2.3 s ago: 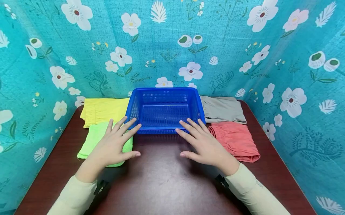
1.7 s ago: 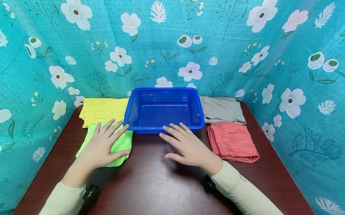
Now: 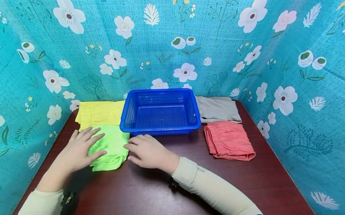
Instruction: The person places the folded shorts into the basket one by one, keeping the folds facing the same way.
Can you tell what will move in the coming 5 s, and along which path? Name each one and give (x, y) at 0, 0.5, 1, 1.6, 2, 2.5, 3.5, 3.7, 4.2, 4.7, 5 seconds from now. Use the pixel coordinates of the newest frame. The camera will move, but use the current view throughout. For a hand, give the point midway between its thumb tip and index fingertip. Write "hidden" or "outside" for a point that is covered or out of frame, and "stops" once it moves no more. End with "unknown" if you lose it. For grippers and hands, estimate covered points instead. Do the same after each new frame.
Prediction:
neon green folded shorts: (103, 146) (103, 146) (103, 146) (103, 146) (106, 147) (106, 148) (107, 150) (106, 150) (108, 153) (109, 155) (111, 156)
left hand: (108, 144) (105, 144) (105, 144) (105, 146) (106, 149) (108, 150) (108, 152) (108, 153) (110, 157) (112, 158) (113, 159)
right hand: (128, 152) (125, 152) (122, 151) (118, 148) (117, 149) (118, 152) (120, 157) (119, 158) (122, 161) (124, 163) (126, 164)

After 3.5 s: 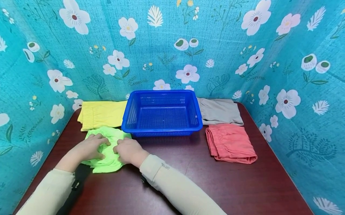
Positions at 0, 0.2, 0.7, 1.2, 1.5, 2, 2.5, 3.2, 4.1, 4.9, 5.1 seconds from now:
neon green folded shorts: (108, 149) (108, 150) (109, 153) (111, 155) (112, 156) (116, 157) (117, 158) (118, 158) (124, 160) (133, 161) (136, 161)
left hand: (110, 152) (110, 153) (111, 156) (113, 158) (115, 159) (118, 160) (119, 160) (119, 161) (126, 162) (134, 164) (136, 164)
right hand: (121, 157) (121, 158) (123, 161) (126, 163) (127, 164) (131, 165) (133, 166) (133, 166) (140, 167) (151, 167) (152, 167)

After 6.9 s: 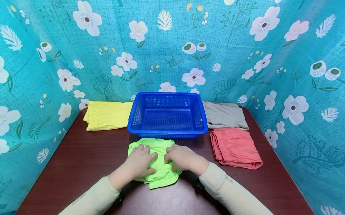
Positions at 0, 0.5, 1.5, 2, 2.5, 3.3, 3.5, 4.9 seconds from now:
neon green folded shorts: (158, 162) (162, 162) (167, 162) stops
left hand: (158, 165) (163, 165) (168, 164) (163, 158) (154, 156) (153, 154) (152, 154) (148, 150)
right hand: (174, 169) (179, 169) (184, 168) (185, 168) (185, 167) (184, 167) (182, 166) (187, 158)

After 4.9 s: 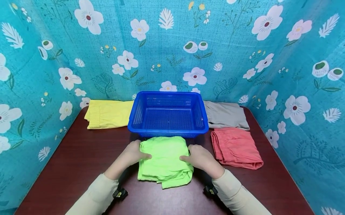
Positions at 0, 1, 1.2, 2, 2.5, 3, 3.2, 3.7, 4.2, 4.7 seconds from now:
neon green folded shorts: (165, 161) (166, 161) (166, 161) (166, 161) (166, 160) (166, 160) (166, 159) (166, 156) (166, 150) (166, 140)
left hand: (148, 149) (153, 147) (152, 147) (154, 147) (157, 147) (157, 147) (157, 148) (155, 144) (155, 136) (155, 126)
right hand: (187, 158) (186, 157) (185, 156) (184, 154) (182, 153) (181, 150) (182, 150) (184, 147) (187, 142) (187, 133)

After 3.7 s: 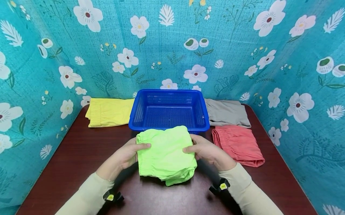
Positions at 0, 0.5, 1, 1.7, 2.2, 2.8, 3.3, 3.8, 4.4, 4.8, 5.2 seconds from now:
neon green folded shorts: (167, 154) (167, 148) (167, 138) (167, 120) (168, 113) (169, 105) (168, 102) (166, 103) (167, 106) (168, 108) (168, 110)
left hand: (156, 142) (155, 134) (155, 125) (156, 107) (158, 99) (158, 91) (157, 89) (156, 90) (155, 94) (155, 97) (155, 100)
right hand: (184, 145) (188, 140) (188, 131) (187, 116) (188, 108) (188, 101) (186, 100) (185, 101) (186, 105) (188, 107) (189, 109)

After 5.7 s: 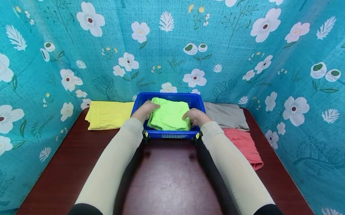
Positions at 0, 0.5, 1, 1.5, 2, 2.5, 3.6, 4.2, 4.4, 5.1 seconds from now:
left hand: (157, 104) (157, 105) (158, 108) (158, 109) (158, 110) (158, 110) (177, 115) (202, 137) (212, 148) (225, 155)
right hand: (189, 116) (188, 116) (188, 116) (187, 116) (187, 116) (186, 116) (192, 115) (209, 118) (216, 120) (231, 124)

